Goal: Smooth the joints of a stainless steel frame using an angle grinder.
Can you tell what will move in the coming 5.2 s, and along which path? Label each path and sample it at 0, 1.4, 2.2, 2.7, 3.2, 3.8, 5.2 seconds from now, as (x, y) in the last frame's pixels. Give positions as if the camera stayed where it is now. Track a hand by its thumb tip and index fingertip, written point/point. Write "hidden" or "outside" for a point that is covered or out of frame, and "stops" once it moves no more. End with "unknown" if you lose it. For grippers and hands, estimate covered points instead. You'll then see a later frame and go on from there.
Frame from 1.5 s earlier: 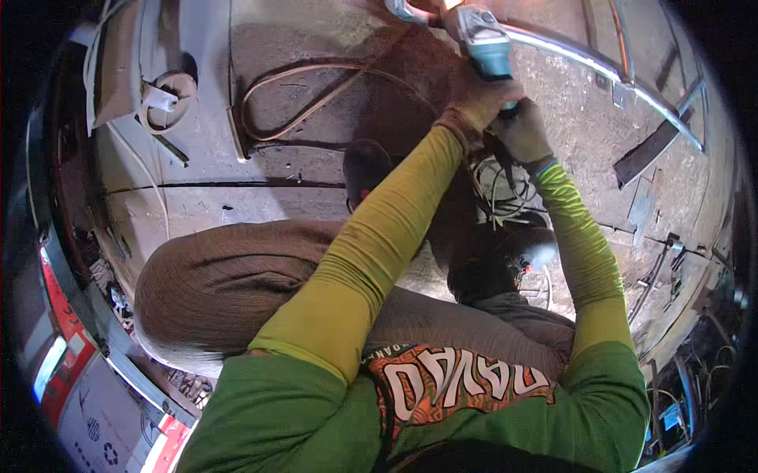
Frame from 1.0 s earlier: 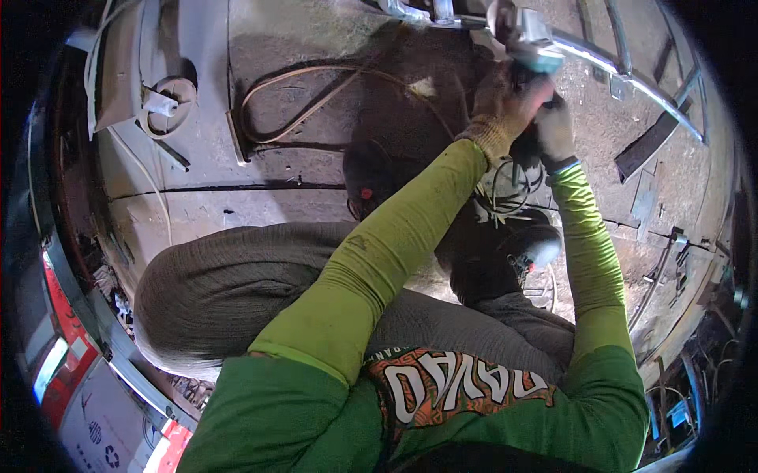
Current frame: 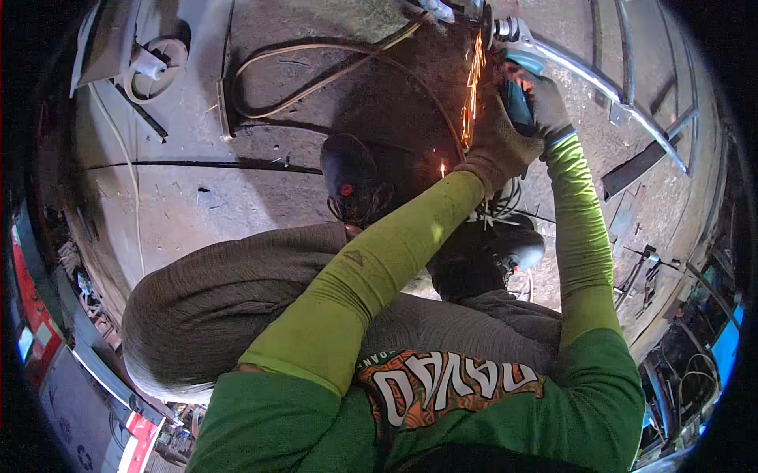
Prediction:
teal angle grinder: (515, 71) (501, 75) (531, 81) (519, 65) (513, 57) (522, 59) (419, 53)
left hand: (536, 140)/(497, 90) (517, 144)/(485, 104) (522, 145)/(540, 123) (532, 99)/(533, 87) (530, 83)/(524, 76) (540, 91)/(539, 85) (422, 75)/(423, 70)
right hand: (515, 87)/(512, 72) (513, 81)/(500, 68) (535, 98)/(530, 86) (512, 90)/(509, 90) (512, 78)/(508, 76) (514, 82)/(518, 78) (406, 126)/(421, 99)

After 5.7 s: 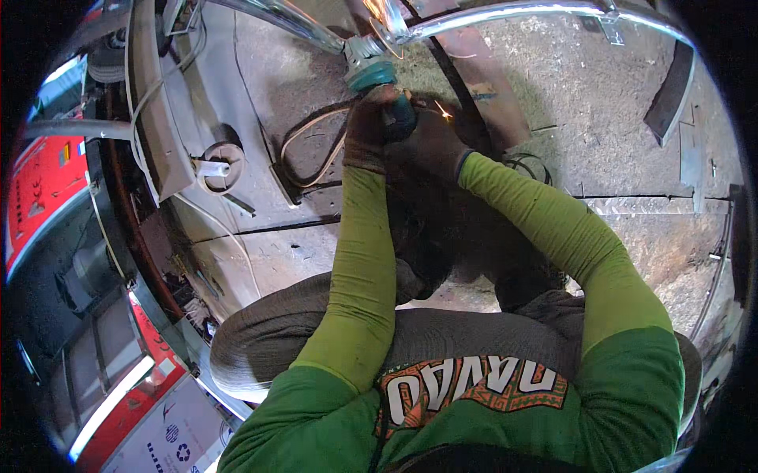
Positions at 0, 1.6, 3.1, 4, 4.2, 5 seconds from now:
teal angle grinder: (378, 80) (391, 91) (435, 88) (452, 89) (448, 88) (454, 86)
left hand: (383, 93)/(394, 90) (401, 114)/(409, 105) (450, 98)/(452, 98) (460, 91)/(467, 85) (449, 90)/(457, 87) (461, 89)/(471, 83)
right hand: (384, 150)/(396, 127) (406, 152)/(408, 125) (465, 142)/(476, 131) (472, 143)/(480, 104) (473, 133)/(469, 119) (476, 151)/(481, 127)

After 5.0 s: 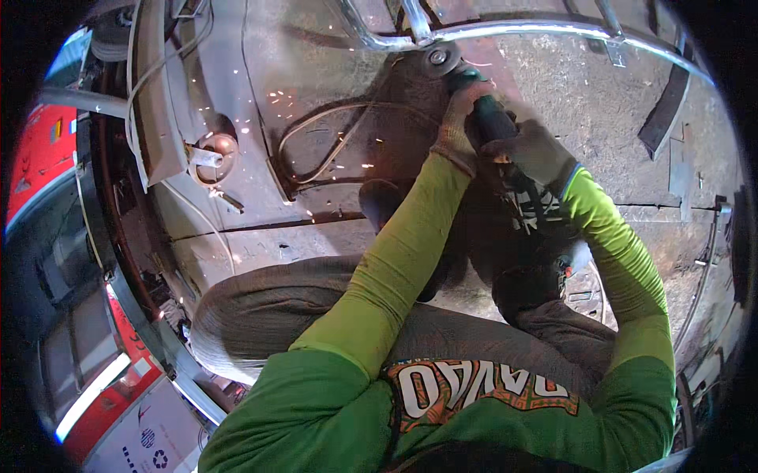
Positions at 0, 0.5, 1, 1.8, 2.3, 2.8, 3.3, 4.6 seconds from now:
teal angle grinder: (469, 90) (478, 84) (483, 71) (482, 61) (474, 60) (500, 64) (488, 65) (489, 67)
left hand: (478, 93)/(486, 88) (504, 123)/(494, 82) (480, 75)/(499, 76) (516, 81)/(521, 82) (506, 82)/(518, 82) (519, 87)/(521, 84) (522, 97)/(514, 92) (521, 92)/(514, 88)
right hand: (485, 153)/(490, 132) (487, 135)/(497, 118) (502, 141)/(518, 130) (504, 123)/(505, 120) (498, 123)/(498, 120) (506, 124)/(503, 123) (502, 129)/(503, 126) (499, 126)/(500, 124)

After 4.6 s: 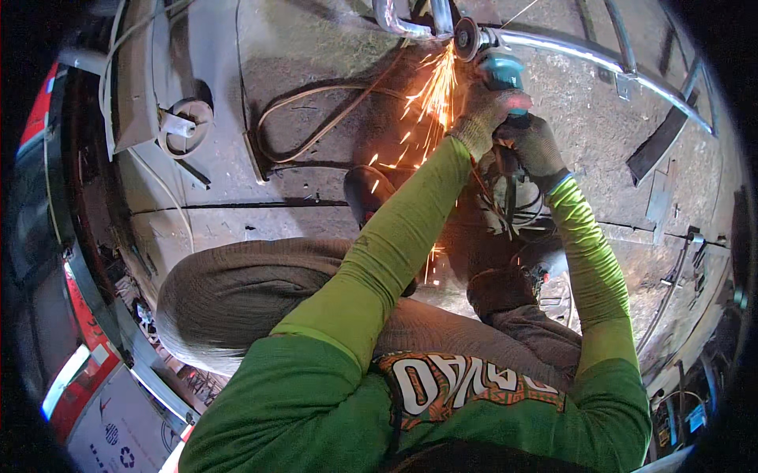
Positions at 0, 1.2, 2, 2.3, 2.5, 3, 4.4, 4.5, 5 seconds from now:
teal angle grinder: (501, 73) (474, 87) (462, 90) (454, 95) (452, 97) (437, 98) (433, 98) (441, 94) (430, 87)
left hand: (527, 103)/(520, 98) (484, 118)/(481, 120) (472, 124)/(451, 109) (472, 111)/(472, 113) (464, 107)/(473, 112) (458, 112)/(457, 107) (453, 107)/(444, 105) (453, 103)/(451, 104) (447, 95)/(445, 100)
right hand: (499, 132)/(501, 129) (452, 143)/(452, 141) (448, 142)/(434, 135) (455, 142)/(443, 134) (466, 136)/(444, 133) (457, 134)/(437, 137) (453, 164)/(449, 163) (458, 157)/(456, 159) (447, 152)/(441, 157)

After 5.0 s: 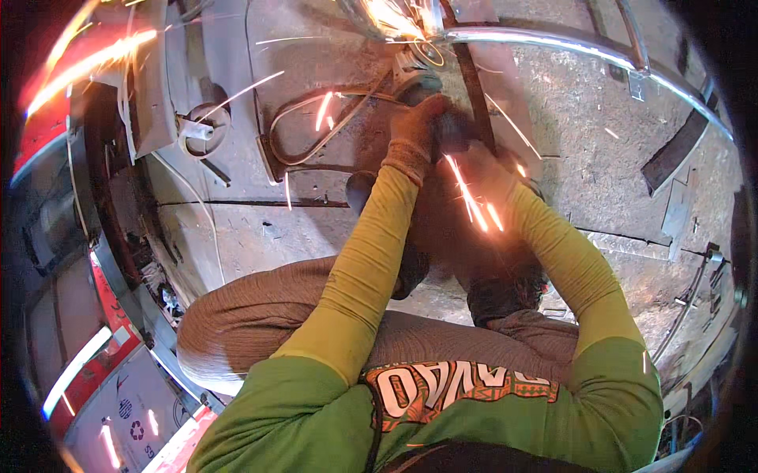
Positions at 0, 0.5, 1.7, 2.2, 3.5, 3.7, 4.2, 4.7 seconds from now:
teal angle grinder: (424, 92) (421, 100) (551, 66) (504, 40) (468, 30) (468, 32) (515, 39) (483, 48)
left hand: (441, 100)/(442, 105) (447, 99)/(444, 105) (580, 115)/(571, 109) (556, 90)/(548, 62) (491, 32)/(492, 39) (510, 37)/(526, 41) (558, 76)/(519, 72) (538, 70)/(526, 87)
right hand: (443, 159)/(438, 164) (445, 159)/(437, 169) (544, 144)/(547, 137) (552, 123)/(550, 116) (492, 102)/(506, 91) (512, 97)/(525, 96) (560, 134)/(556, 115) (538, 127)/(537, 115)

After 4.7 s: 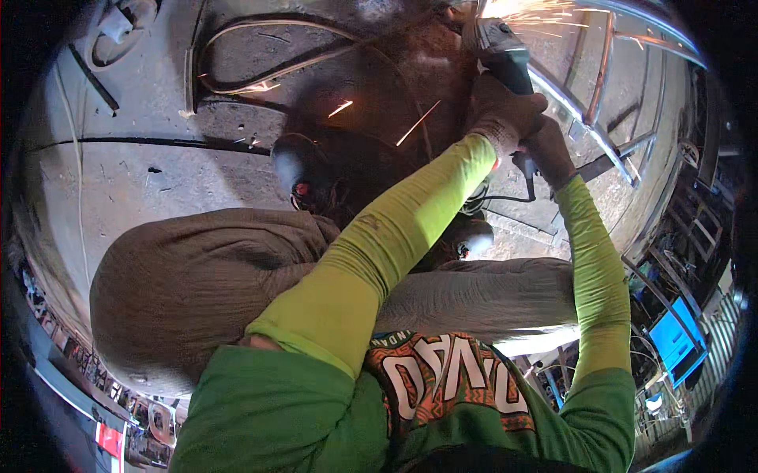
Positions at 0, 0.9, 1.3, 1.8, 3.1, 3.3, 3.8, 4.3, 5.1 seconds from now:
teal angle grinder: (508, 69) (497, 63) (491, 76) (558, 94) (491, 68) (495, 76) (482, 66) (492, 79) (496, 88)
left hand: (546, 110)/(532, 116) (531, 128)/(529, 120) (529, 112)/(523, 112) (579, 141)/(570, 113) (500, 111)/(491, 94) (505, 115)/(499, 96) (491, 116)/(492, 98) (495, 116)/(492, 107) (505, 128)/(503, 119)
right hand: (516, 141)/(513, 129) (514, 144)/(517, 121) (515, 141)/(515, 116) (535, 164)/(539, 162) (468, 112)/(467, 111) (466, 118)/(468, 117) (455, 116)/(466, 111) (463, 120)/(471, 117) (474, 136)/(469, 139)

